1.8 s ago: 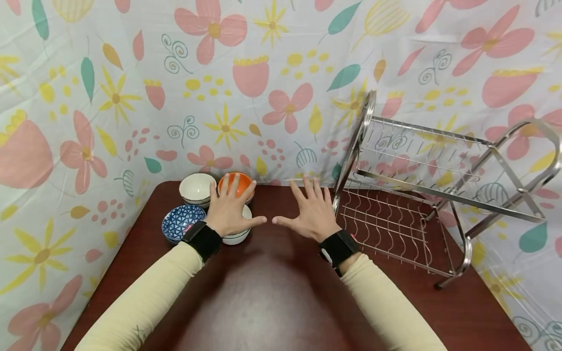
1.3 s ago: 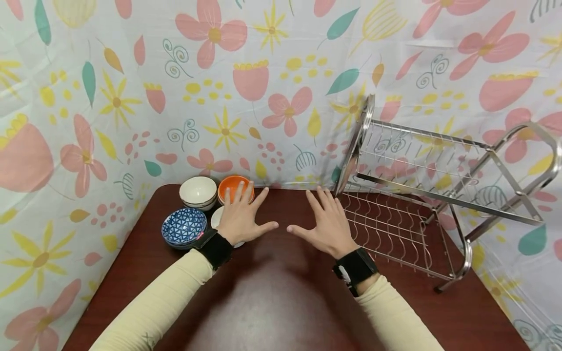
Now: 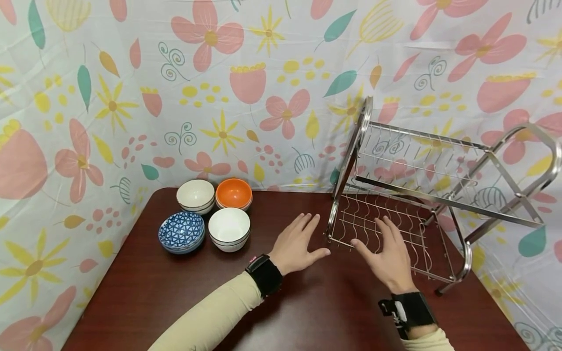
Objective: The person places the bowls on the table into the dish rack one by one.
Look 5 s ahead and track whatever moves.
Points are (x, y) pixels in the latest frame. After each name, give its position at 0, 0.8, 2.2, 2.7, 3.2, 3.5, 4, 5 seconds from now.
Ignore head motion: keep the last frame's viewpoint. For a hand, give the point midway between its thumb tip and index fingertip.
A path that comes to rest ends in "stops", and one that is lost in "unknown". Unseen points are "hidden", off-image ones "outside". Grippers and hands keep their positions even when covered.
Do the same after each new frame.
two-tier metal dish rack: (425, 198) (425, 198) (426, 196) (418, 197) (412, 197) (406, 196) (395, 194) (369, 192)
left hand: (332, 234) (337, 235) (338, 227) (334, 228) (330, 229) (326, 229) (317, 231) (296, 231)
right hand: (375, 231) (453, 240) (475, 254) (471, 253) (465, 249) (458, 248) (447, 243) (422, 236)

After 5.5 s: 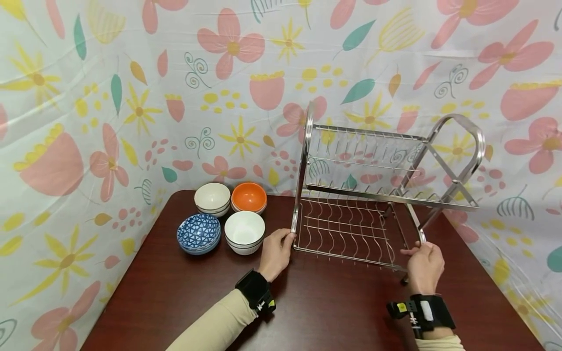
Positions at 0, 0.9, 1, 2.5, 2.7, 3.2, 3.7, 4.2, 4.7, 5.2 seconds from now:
left hand: (303, 235) (299, 235) (298, 235) (275, 228) (266, 228) (243, 227) (237, 229) (236, 232) (236, 232) (236, 227)
right hand: (431, 244) (428, 242) (430, 241) (318, 216) (311, 218) (301, 222) (299, 225) stops

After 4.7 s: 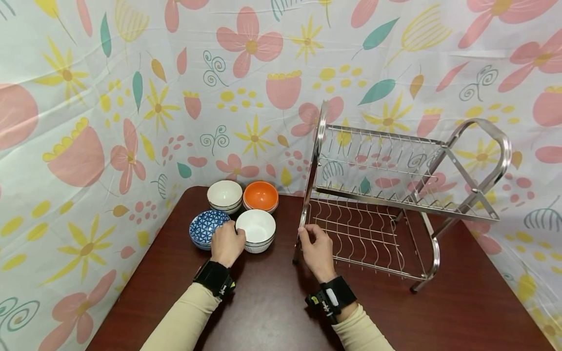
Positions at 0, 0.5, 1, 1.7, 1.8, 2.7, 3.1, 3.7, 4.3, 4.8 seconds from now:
white bowl with dark rim: (256, 227) (255, 228) (255, 227) (257, 224) (259, 225) (275, 233) (280, 234) (294, 234) (319, 240) (331, 239)
left hand: (246, 231) (246, 225) (246, 226) (248, 224) (250, 224) (266, 229) (269, 228) (277, 228) (304, 234) (310, 237)
right hand: (309, 229) (309, 229) (309, 229) (309, 229) (310, 228) (310, 232) (310, 234) (322, 235) (346, 231) (360, 230)

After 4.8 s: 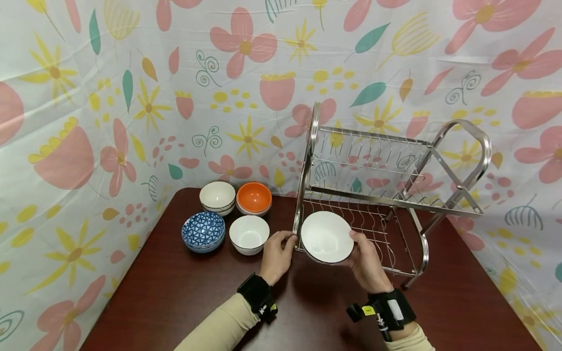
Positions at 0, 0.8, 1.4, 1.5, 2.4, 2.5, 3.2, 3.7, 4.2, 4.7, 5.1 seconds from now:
white bowl with dark rim: (327, 238) (348, 217) (364, 204) (366, 204) (364, 206) (365, 206) (366, 214) (367, 214) (367, 214) (367, 214) (371, 216)
right hand: (354, 229) (376, 215) (383, 201) (383, 197) (374, 207) (375, 210) (377, 222) (376, 222) (376, 222) (374, 217) (357, 208)

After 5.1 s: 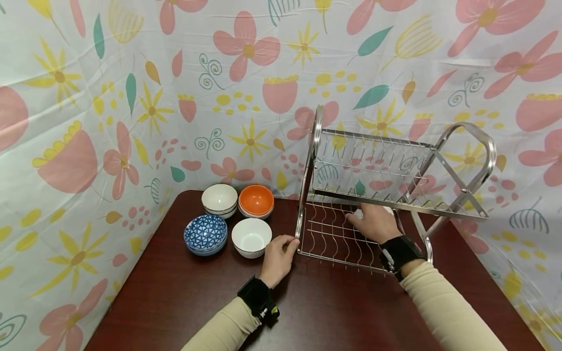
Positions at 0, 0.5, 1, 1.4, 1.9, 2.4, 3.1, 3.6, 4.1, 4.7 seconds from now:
left hand: (307, 242) (307, 243) (306, 244) (306, 244) (305, 244) (305, 245) (295, 241) (267, 234) (250, 238) (245, 239)
right hand: (360, 210) (339, 216) (318, 224) (312, 227) (307, 230) (305, 233) stops

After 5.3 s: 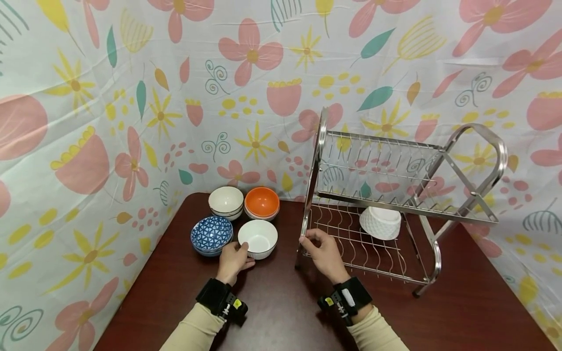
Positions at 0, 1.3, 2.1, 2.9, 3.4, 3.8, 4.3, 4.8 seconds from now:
white bowl with dark rim: (257, 239) (262, 237) (277, 232) (284, 235) (288, 235) (296, 233) (313, 233) (330, 229)
left hand: (254, 244) (256, 243) (268, 237) (276, 238) (279, 237) (285, 234) (291, 235) (308, 239)
right hand: (310, 238) (310, 238) (315, 232) (316, 235) (320, 235) (326, 235) (341, 232) (357, 226)

